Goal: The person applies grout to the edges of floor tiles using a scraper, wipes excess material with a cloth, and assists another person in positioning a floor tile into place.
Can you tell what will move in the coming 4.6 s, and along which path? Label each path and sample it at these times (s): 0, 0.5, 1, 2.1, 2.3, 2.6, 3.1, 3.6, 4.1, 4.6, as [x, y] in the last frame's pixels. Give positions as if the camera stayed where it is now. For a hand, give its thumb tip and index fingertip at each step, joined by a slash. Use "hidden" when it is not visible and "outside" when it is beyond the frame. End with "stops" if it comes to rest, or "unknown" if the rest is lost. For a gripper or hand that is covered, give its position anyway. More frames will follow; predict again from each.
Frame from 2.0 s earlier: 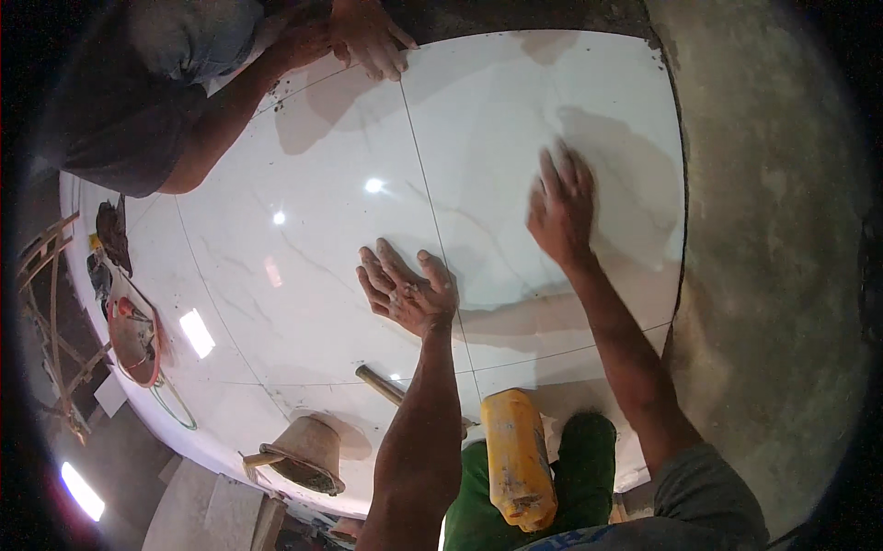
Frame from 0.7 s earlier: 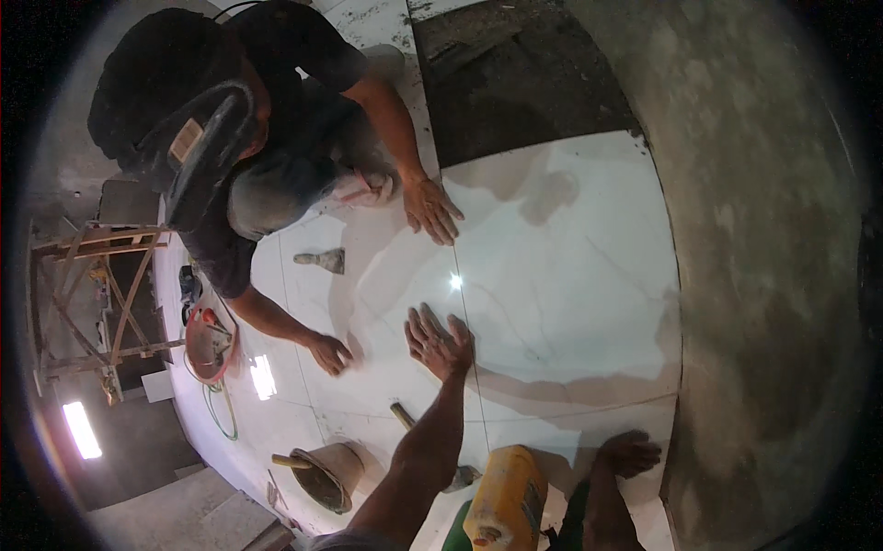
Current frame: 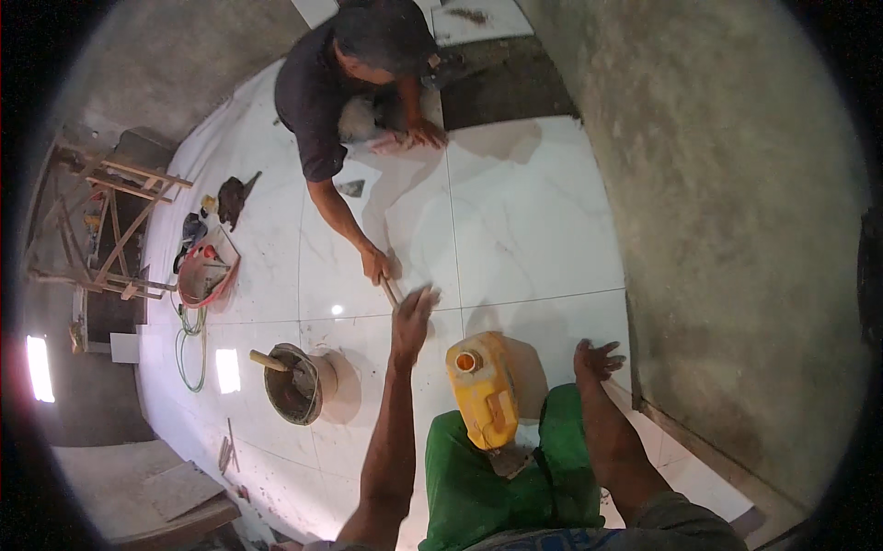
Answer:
left hand: [431, 298]/[438, 298] [451, 467]/[440, 456] [479, 472]/[438, 449] [474, 465]/[438, 444] [476, 465]/[440, 443] unknown
right hand: [598, 348]/[618, 353] [618, 437]/[621, 422] [608, 455]/[615, 430] [604, 453]/[619, 428] [605, 453]/[621, 427] [616, 448]/[624, 424] [612, 447]/[620, 425] [603, 453]/[619, 427] stops

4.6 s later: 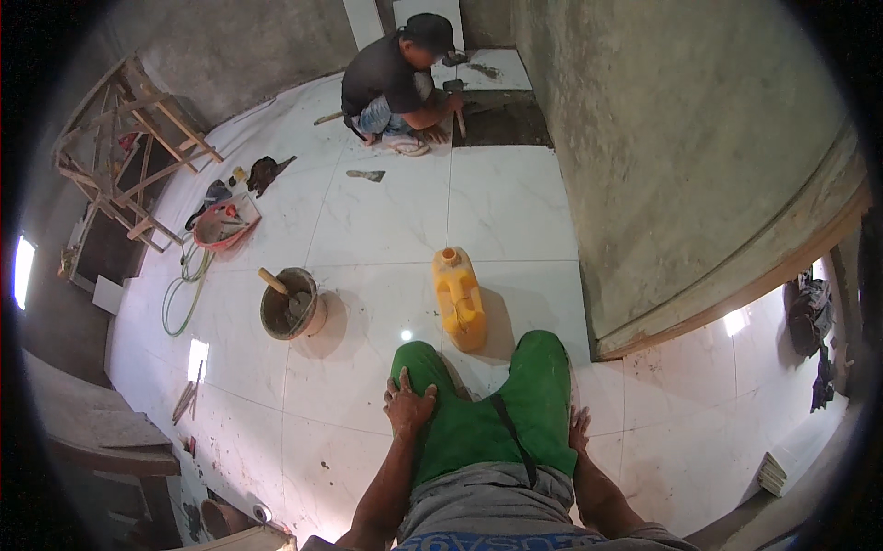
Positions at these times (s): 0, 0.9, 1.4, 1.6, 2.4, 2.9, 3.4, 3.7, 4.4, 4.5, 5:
yellow plastic jerrycan: [459, 299] [459, 299] [459, 299] [459, 299] [463, 308] [555, 317] [574, 333] stops
left hand: [434, 390]/[402, 371] [438, 393]/[402, 374] [426, 388]/[388, 369] [430, 388]/[392, 368] [464, 296]/[454, 294] [581, 322]/[535, 291] [480, 338]/[446, 321] [401, 369]/[419, 372] [423, 396]/[430, 398] [420, 389]/[425, 391] [429, 383]/[436, 386]
right hand: [559, 433]/[569, 405] [557, 420]/[576, 409] [561, 422]/[566, 391] [569, 428]/[575, 393] [557, 416]/[577, 396] [551, 415]/[568, 395] [556, 417]/[570, 394] [561, 411]/[573, 387] [562, 403]/[576, 384] [554, 396]/[567, 378] [555, 407]/[562, 403]

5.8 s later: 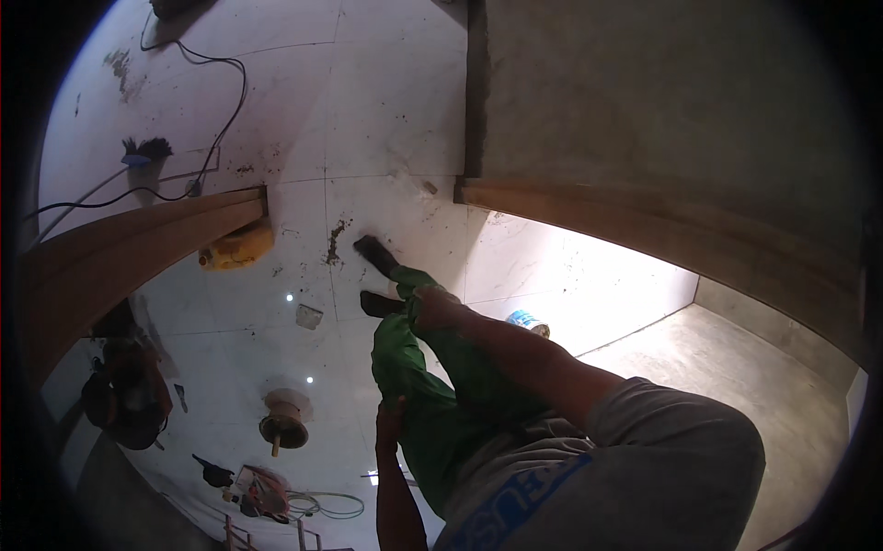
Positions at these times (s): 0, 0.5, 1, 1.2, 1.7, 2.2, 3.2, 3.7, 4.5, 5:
left hand: [403, 397]/[395, 394] [389, 353]/[379, 361] [408, 342]/[379, 363] [406, 340]/[384, 357] [418, 337]/[399, 359] [413, 343]/[376, 358] outside [692, 516]/[700, 488] [757, 543]/[730, 549] [545, 438]/[538, 411]
right hand: [417, 325]/[415, 294] [462, 190]/[472, 180] [485, 115]/[484, 102] [482, 100]/[481, 87] [494, 116]/[492, 99] [451, 198]/[462, 206] [502, 354]/[508, 360] [541, 308]/[537, 310] [519, 326]/[514, 320] [581, 325]/[574, 329]

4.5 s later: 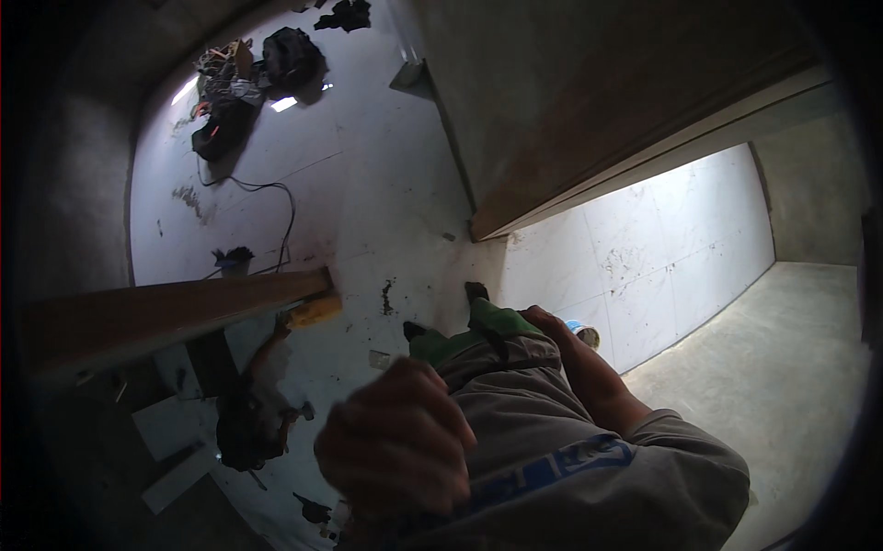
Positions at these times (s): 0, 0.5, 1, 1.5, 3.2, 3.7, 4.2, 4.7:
left hand: [438, 460]/[440, 462] [419, 364]/[422, 349] [301, 346]/[310, 337] outside/[218, 549] unknown
right hand: [520, 326]/[519, 323] [511, 301]/[515, 307] [436, 248]/[433, 247] [615, 421]/[609, 394] [317, 314]/[268, 285] [562, 380]/[566, 374] [596, 377]/[591, 376] [635, 341]/[630, 346]

